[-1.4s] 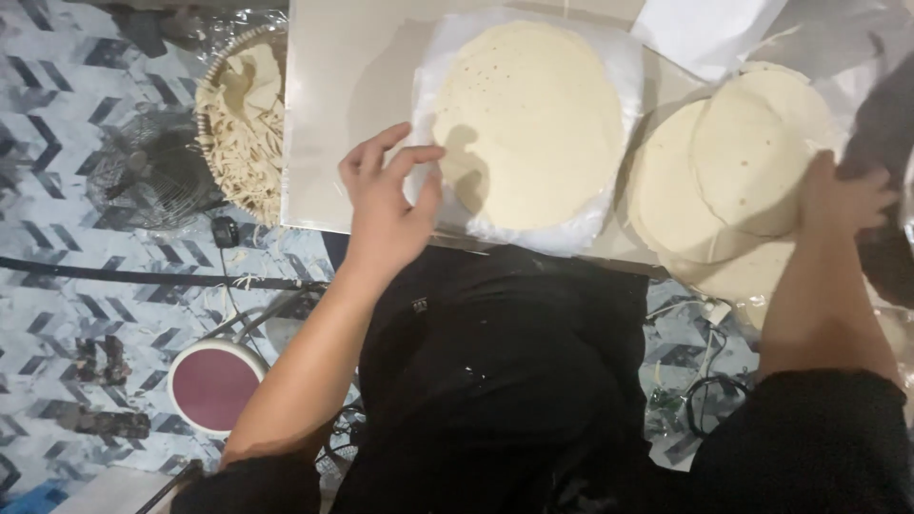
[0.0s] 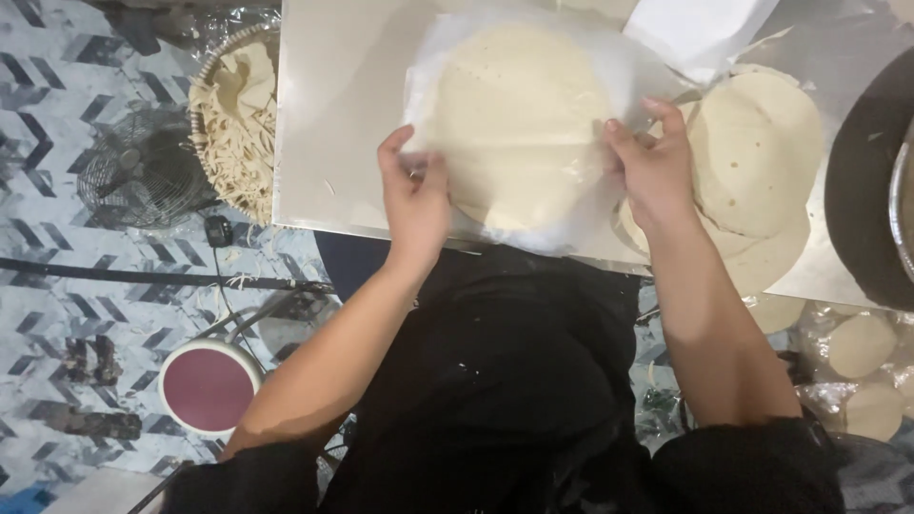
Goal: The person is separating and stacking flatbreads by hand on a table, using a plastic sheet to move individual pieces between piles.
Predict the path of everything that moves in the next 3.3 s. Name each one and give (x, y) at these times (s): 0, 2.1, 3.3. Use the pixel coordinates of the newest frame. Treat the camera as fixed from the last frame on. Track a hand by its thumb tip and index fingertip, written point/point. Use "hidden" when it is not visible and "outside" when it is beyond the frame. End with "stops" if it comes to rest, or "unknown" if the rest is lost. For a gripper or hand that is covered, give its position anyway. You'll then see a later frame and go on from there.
clear plastic sheet: (531, 121) (509, 132) (509, 132)
round flatbread with small holes: (753, 157) (834, 206) (515, 193)
left hand: (443, 160)/(416, 130) (597, 192)/(572, 95) (416, 100)/(399, 59)
right hand: (610, 129)/(639, 105) (839, 224)/(828, 221) outside

